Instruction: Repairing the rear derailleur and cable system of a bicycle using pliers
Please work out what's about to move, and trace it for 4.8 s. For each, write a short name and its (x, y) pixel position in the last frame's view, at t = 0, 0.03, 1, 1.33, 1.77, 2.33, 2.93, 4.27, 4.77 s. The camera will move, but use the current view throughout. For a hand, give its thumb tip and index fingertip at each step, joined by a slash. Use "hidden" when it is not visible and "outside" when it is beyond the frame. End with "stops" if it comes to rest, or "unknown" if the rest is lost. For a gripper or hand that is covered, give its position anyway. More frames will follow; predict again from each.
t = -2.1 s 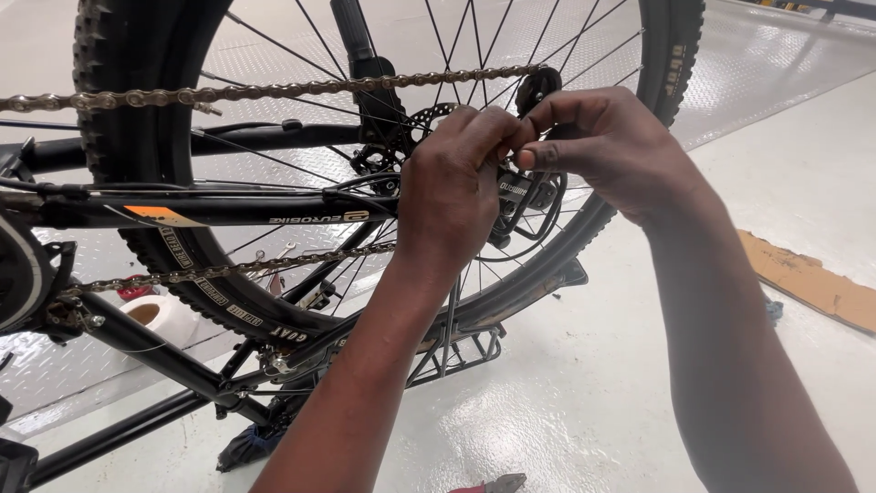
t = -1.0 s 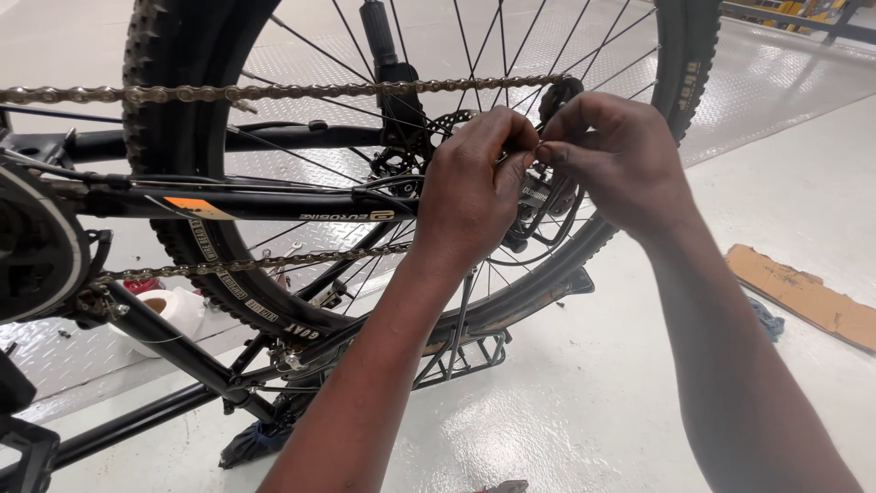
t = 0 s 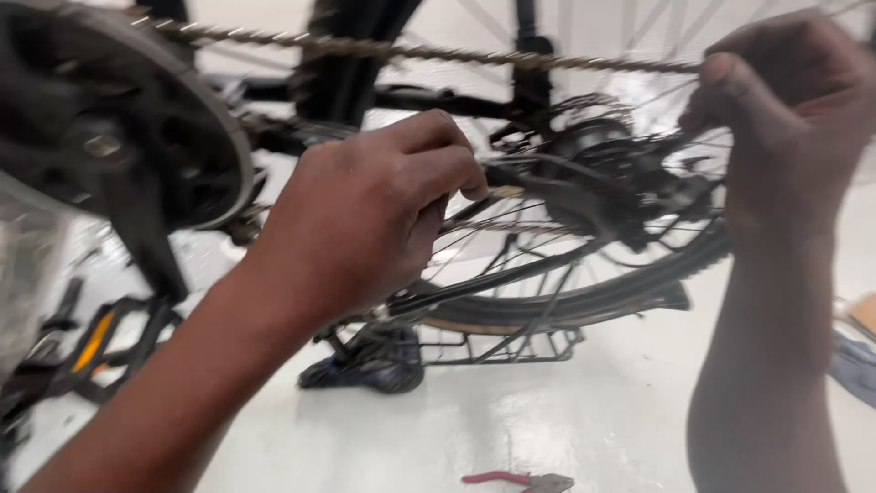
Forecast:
black pedal and crank: (120, 349) (120, 349) (128, 332) (128, 335) (126, 350) (135, 342) (152, 350) hidden (357, 213)
left hand: (434, 192)/(473, 191) (407, 198)/(448, 195) (179, 308)/(199, 292) (165, 308)/(173, 274) (356, 415)/(347, 380) (165, 341)/(127, 313) (166, 345)/(145, 327) unknown
right hand: (701, 56)/(721, 58) (686, 56)/(710, 58) (392, 191)/(428, 176) (416, 195)/(424, 151) (430, 228)/(390, 125) (405, 235)/(381, 128) (377, 207)/(420, 153) (772, 111)/(774, 133) (800, 66)/(802, 114)

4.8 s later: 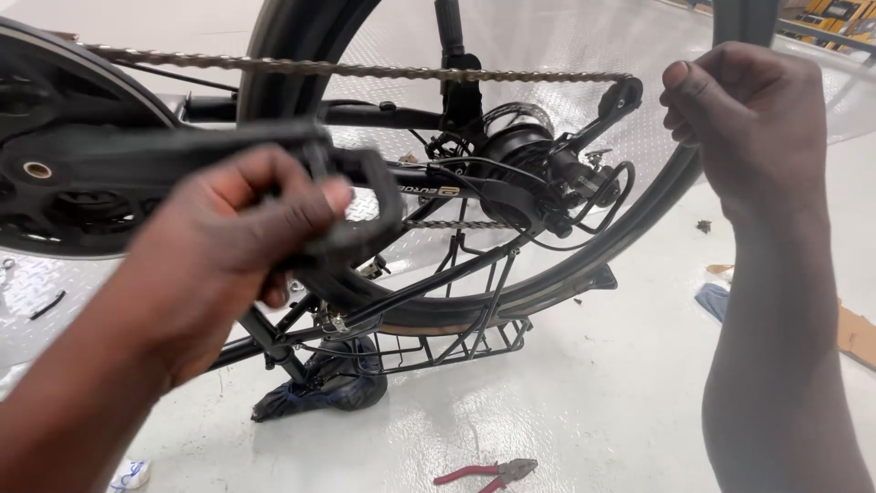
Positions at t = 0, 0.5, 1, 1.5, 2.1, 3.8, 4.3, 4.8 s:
red-handled pliers: (493, 474) (493, 474) (493, 474) (493, 474) (493, 474) hidden (623, 366) (619, 247)
black pedal and crank: (328, 199) (162, 379) (150, 384) (173, 353) (168, 376) (155, 377) stops
left hand: (343, 196)/(293, 225) (162, 387)/(176, 390) (193, 385)/(177, 382) (239, 369)/(214, 328) (243, 364)/(211, 323) outside unknown
right hand: (662, 63)/(669, 99) (687, 62)/(690, 92) (656, 80)/(659, 106) (623, 115)/(627, 131) (591, 200)/(594, 148) unknown

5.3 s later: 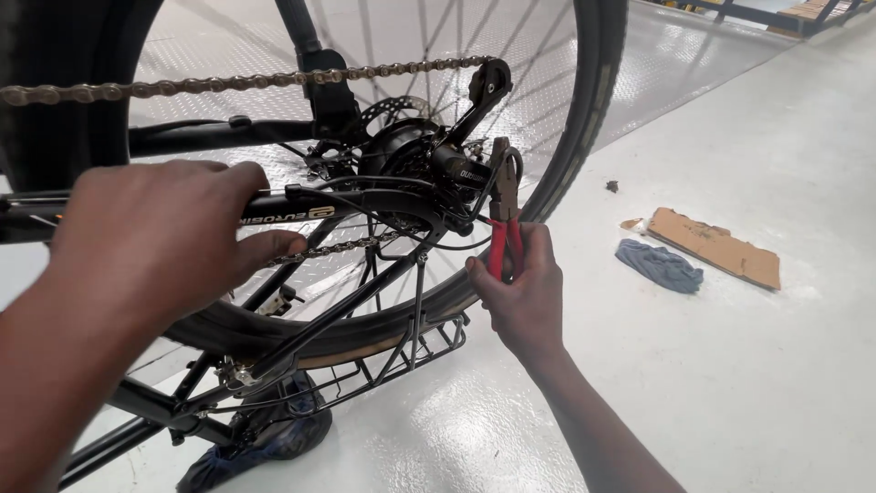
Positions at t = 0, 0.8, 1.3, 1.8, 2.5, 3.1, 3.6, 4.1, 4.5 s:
red-handled pliers: (504, 216) (518, 210) (530, 202) (533, 206) (519, 208) (516, 208) (518, 223) (513, 230) (501, 230)
black Shimano rear derailleur: (463, 167) (463, 167) (463, 167) (463, 167) (463, 167) (463, 167) (463, 167) (473, 169) (480, 170)
left hand: (293, 231)/(236, 203) (272, 235)/(225, 222) (275, 228)/(236, 216) (281, 237)/(230, 228) (234, 267)/(221, 250) (248, 242)/(227, 235) (390, 268)/(353, 193) (536, 203)/(541, 147) (541, 203)/(537, 137)
right hand: (472, 264)/(499, 246) (468, 270)/(492, 245) (503, 265)/(521, 243) (498, 263)/(521, 240) (484, 266)/(516, 237) (476, 267)/(505, 246) (469, 278)/(493, 258) (473, 281)/(509, 272) (481, 279)/(511, 275)

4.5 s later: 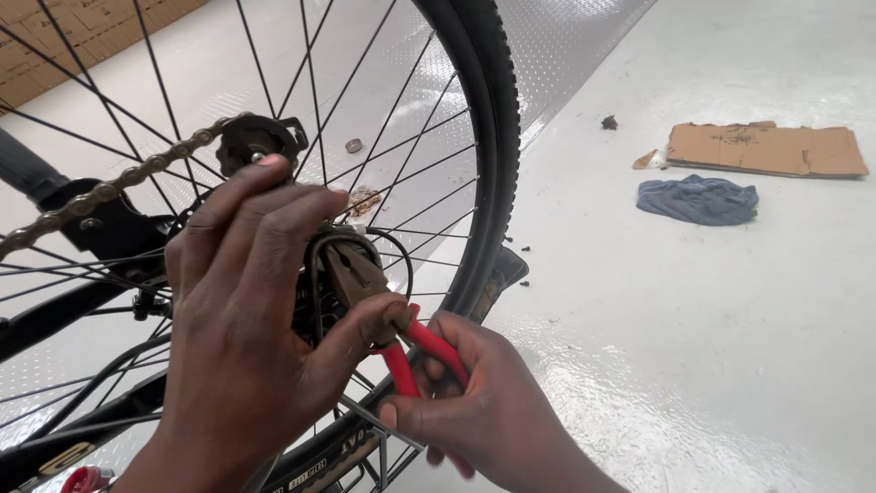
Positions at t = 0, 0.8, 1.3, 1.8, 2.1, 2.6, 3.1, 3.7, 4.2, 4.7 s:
red-handled pliers: (387, 329) (372, 329) (364, 335) (361, 337) (341, 364) (354, 351) (347, 353) (343, 352) (338, 347) (343, 339)
black Shimano rear derailleur: (304, 274) (301, 266) (318, 270) (321, 270) (304, 287) (285, 289) (283, 291) (282, 298) (270, 285) (266, 283)
left hand: (401, 296)/(344, 207) (388, 226)/(323, 259) (284, 223)/(324, 254) (298, 220)/(337, 238) (304, 227)/(336, 246) (321, 246)/(331, 260) (326, 264)/(326, 269) (249, 261)/(239, 200) (240, 308)/(203, 219) (253, 329)/(226, 267)
right hand: (380, 411)/(427, 383) (368, 406)/(415, 364) (364, 401)/(399, 357) (353, 405)/(393, 364) (346, 403)/(388, 367) (380, 367)/(395, 381) (379, 380)/(391, 384) (386, 385)/(387, 384) (330, 414)/(367, 374) (345, 417)/(383, 376)

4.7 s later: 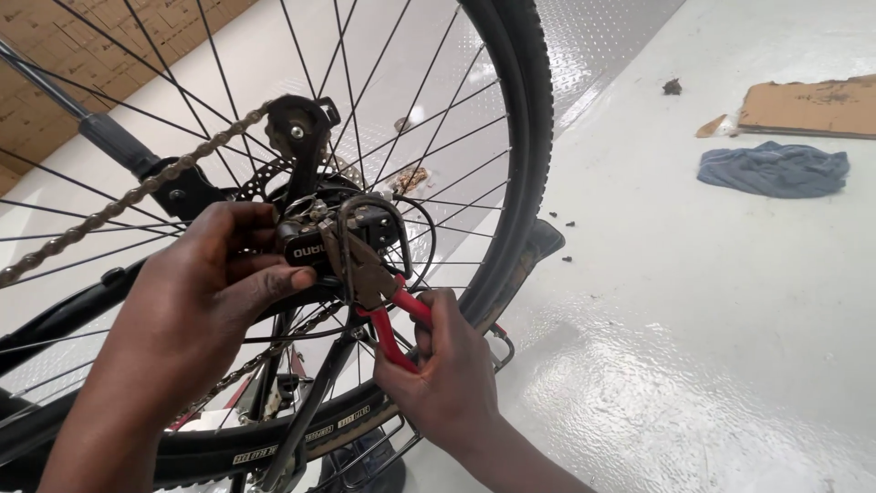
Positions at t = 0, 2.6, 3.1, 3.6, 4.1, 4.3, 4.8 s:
red-handled pliers: (379, 293) (330, 335) (339, 337) (391, 286) (398, 288) (429, 328) (496, 404)
black Shimano rear derailleur: (315, 242) (275, 232) (285, 230) (297, 245) (297, 245) (327, 228) (355, 217)
right hand: (381, 358)/(414, 326) (240, 234)/(309, 203) (246, 239)/(318, 199) (380, 360)/(412, 305) (394, 368)/(420, 310) (421, 391)/(441, 345) (513, 462)/(501, 435)

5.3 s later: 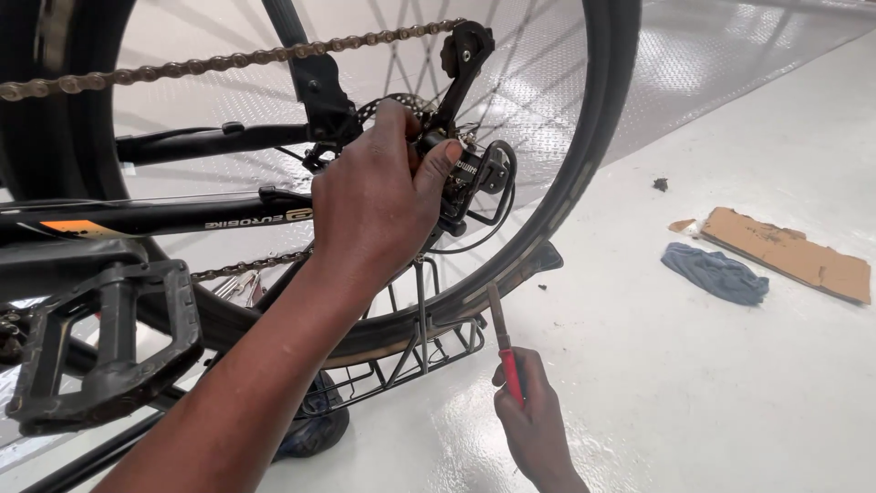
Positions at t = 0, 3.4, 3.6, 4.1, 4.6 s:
red-handled pliers: (505, 349) (529, 407) (529, 372) (514, 273) (499, 245)
black Shimano rear derailleur: (458, 164) (435, 172) (435, 172) (435, 172) (431, 179)
right hand: (505, 396)/(496, 368) (541, 458)/(529, 415) (542, 424)/(531, 375) (499, 316)/(521, 268) (483, 295)/(512, 247)

